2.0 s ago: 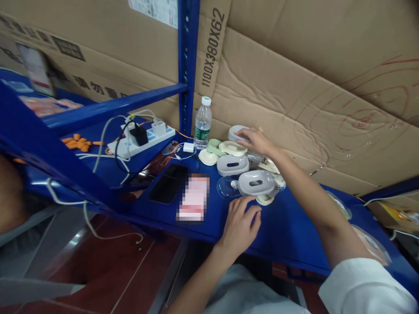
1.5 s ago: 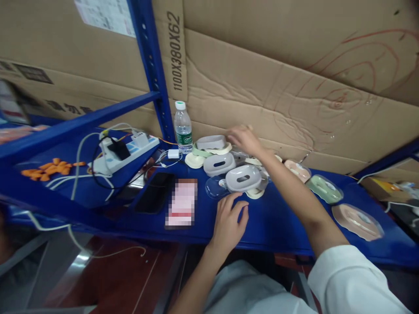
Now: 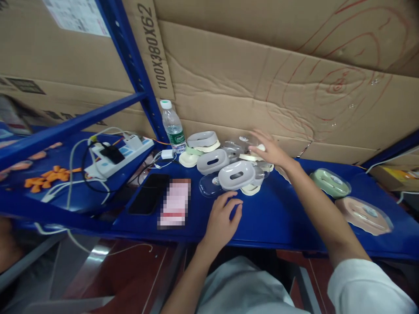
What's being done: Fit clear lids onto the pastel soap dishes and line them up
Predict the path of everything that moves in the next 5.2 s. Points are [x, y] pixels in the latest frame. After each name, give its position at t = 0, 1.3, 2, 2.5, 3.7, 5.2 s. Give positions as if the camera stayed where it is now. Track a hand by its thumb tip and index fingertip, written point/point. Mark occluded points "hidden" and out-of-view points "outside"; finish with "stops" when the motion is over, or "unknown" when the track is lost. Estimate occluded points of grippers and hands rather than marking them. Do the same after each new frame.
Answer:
peach soap dish: [283, 172] [258, 141] [229, 138] stops
cream soap dish tray: hidden hidden [284, 173] [292, 155] [201, 137] [201, 137]
clear plastic lid: [367, 213] [367, 213] [367, 213] [367, 213] [353, 206] [262, 207]
peach soap dish: [363, 215] [363, 215] [363, 215] [363, 215] [350, 209] [263, 213]
left hand: [238, 205]/[242, 204] [240, 208]/[245, 206] [241, 209]/[245, 206] [242, 209]/[246, 207] [243, 210]/[247, 208] [252, 229]/[258, 215]
right hand: [251, 149]/[249, 135] [254, 149]/[250, 142] [281, 167]/[279, 163] [285, 162]/[284, 156] [339, 207]/[347, 192] [268, 217]/[268, 198]

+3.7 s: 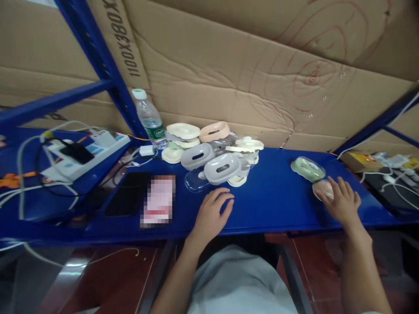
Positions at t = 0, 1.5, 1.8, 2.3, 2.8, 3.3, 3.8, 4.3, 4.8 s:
clear plastic lid: [327, 188] [248, 196] [259, 186] [269, 169] [273, 149] stops
peach soap dish: [325, 191] [250, 206] [249, 210] [249, 205] [261, 196] [269, 177] [272, 172] stops
cream soap dish tray: hidden [251, 221] [251, 218] [252, 212] [252, 206] [268, 198] [257, 189] [262, 183] [264, 183]
clear plastic lid: [309, 167] [309, 167] [309, 167] [309, 167] [309, 167] [309, 167] [310, 168] [304, 169] [292, 155]
green soap dish: [308, 169] [308, 169] [308, 169] [308, 169] [308, 169] [308, 169] [308, 171] [304, 173] [294, 164]
left hand: [230, 201]/[234, 199] [240, 219]/[244, 205] [245, 220]/[241, 213] [251, 213]/[244, 211] [254, 208]/[255, 200] [266, 213]/[265, 207] [255, 206]/[261, 198] [256, 204]/[258, 190] [255, 201]/[258, 187]
right hand: [316, 190]/[322, 177] [254, 206]/[254, 187] [263, 202]/[261, 187] [273, 187]/[268, 176] unknown

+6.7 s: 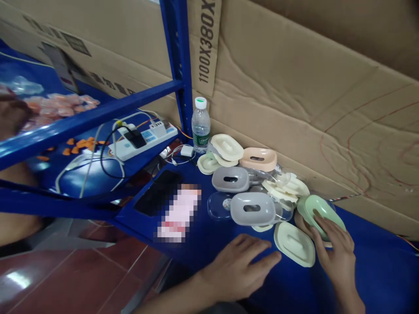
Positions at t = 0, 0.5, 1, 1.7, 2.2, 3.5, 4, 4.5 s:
green soap dish: [323, 217] hidden hidden [314, 220] [313, 224] stops
grey soap dish: [253, 208] [253, 208] [253, 208] [253, 208] [253, 208] [256, 254] [249, 247] [251, 248]
left hand: [266, 268]/[278, 255] [233, 242]/[244, 234] [230, 238]/[239, 232] [232, 238]/[241, 234] [231, 236]/[240, 232] [236, 273]/[244, 264] [229, 241]/[237, 228] [225, 199]/[230, 186]

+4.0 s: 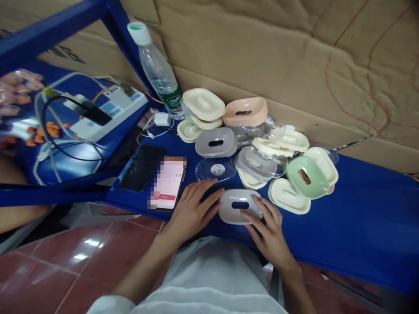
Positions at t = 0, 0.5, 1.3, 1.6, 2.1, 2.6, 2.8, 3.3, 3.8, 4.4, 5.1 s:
cream soap dish tray: [289, 195] [289, 195] [289, 195] [289, 195] [289, 195] [289, 195] [289, 195] [289, 195] [275, 204] [260, 218] [255, 216]
cream soap dish tray: [323, 162] [323, 162] [323, 162] [323, 162] [323, 162] [323, 162] [323, 162] [323, 162] [323, 162] [323, 162] [332, 163]
grey soap dish: [240, 206] [240, 207] [241, 205] [239, 205] [258, 210] [278, 216] [281, 216] [294, 205] [300, 198] [263, 219] [258, 218]
grey soap dish: [216, 143] [216, 143] [222, 159] [193, 175] [217, 204] [230, 219] [234, 208] [226, 189] [221, 188] stops
left hand: [219, 203]/[225, 191] [207, 164]/[211, 151] [212, 180]/[218, 173] [184, 204]/[186, 191] [205, 227]/[211, 220] [224, 241]/[229, 235] [224, 225]/[231, 221] [228, 215]/[237, 211] [272, 227]/[278, 219] [241, 231]/[253, 226] [242, 231]/[247, 225]
right hand: [250, 224]/[242, 214] [248, 228]/[242, 217] [248, 225]/[245, 210] [243, 223]/[235, 210] [254, 228]/[249, 215] [278, 234]/[276, 222] [279, 235]/[280, 227] [289, 223]/[290, 214] [296, 221]/[296, 210] [268, 238]/[262, 225] [326, 176]/[336, 163]

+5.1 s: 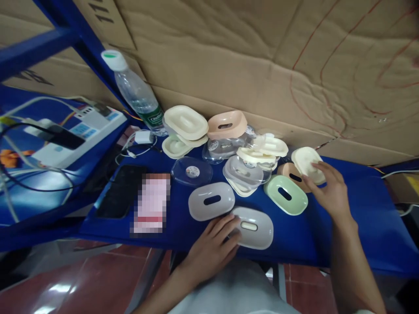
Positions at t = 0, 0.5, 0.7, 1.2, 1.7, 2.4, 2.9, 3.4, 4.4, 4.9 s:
green soap dish: [286, 194] [286, 194] [286, 194] [286, 194] [286, 194] [286, 194] [286, 194] [286, 194] [277, 214] [260, 217]
cream soap dish tray: [308, 165] [287, 228] [290, 237] [329, 229] [325, 213] stops
grey soap dish: [250, 228] [251, 229] [250, 235] [251, 239] [249, 228] [252, 227] [255, 232] [342, 190] [342, 184] [342, 184]
grey soap dish: [211, 201] [211, 201] [211, 201] [211, 201] [211, 201] [211, 201] [211, 201] [211, 201] [215, 210] [211, 200]
clear plastic lid: [248, 171] [248, 171] [248, 171] [248, 171] [244, 170] [252, 223] [253, 227] [345, 188] [344, 181] [344, 181]
left hand: [235, 244]/[240, 237] [237, 244]/[242, 236] [236, 249]/[241, 241] [236, 249]/[241, 242] [239, 245]/[242, 235] [236, 244]/[239, 229] [238, 246]/[244, 236] [239, 239]/[249, 230] [213, 228]/[221, 219] [210, 218]/[218, 210]
right hand: [305, 177]/[312, 165] [284, 248]/[291, 232] [288, 256]/[293, 241] [317, 233]/[325, 219] [260, 188]/[259, 172] [264, 250]/[260, 236] [259, 247]/[257, 231] [339, 199]/[359, 189] [285, 243]/[275, 233] [282, 232]/[276, 219]

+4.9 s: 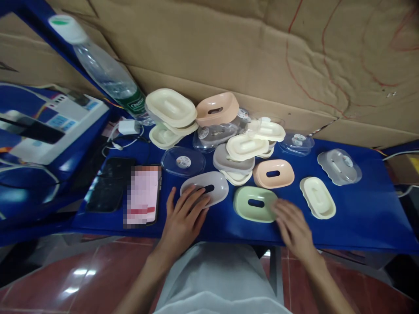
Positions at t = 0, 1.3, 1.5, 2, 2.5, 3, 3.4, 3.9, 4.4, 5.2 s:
peach soap dish: [274, 174] [330, 193] [350, 207] [326, 196] [272, 223] [246, 217] [251, 209] [252, 209] [249, 210] [248, 210]
clear plastic lid: [297, 143] [297, 143] [297, 143] [297, 143] [297, 143] [297, 143] [293, 146] [299, 148] [293, 145] [251, 208]
green soap dish: [256, 204] [273, 183] [277, 177] stops
cream soap dish tray: [318, 197] [318, 197] [318, 197] [318, 197] [270, 224] [247, 219] [252, 210] [253, 209] [249, 209] [242, 208]
left hand: [203, 207]/[211, 199] [267, 227]/[279, 210] [276, 232]/[289, 218] [255, 239]/[267, 232] [259, 237]/[271, 228] [235, 237]/[244, 226] [239, 230]/[248, 220] [239, 227]/[248, 219] [232, 226]/[241, 218] [234, 225]/[234, 206]
right hand: [277, 218]/[270, 205] [318, 207]/[324, 200] [341, 224]/[350, 221] [313, 205]/[322, 199] [274, 249]/[269, 239] [297, 153]/[300, 136] [292, 158]/[298, 144] [270, 214]/[263, 196] [294, 153]/[299, 137] [254, 228]/[249, 215]

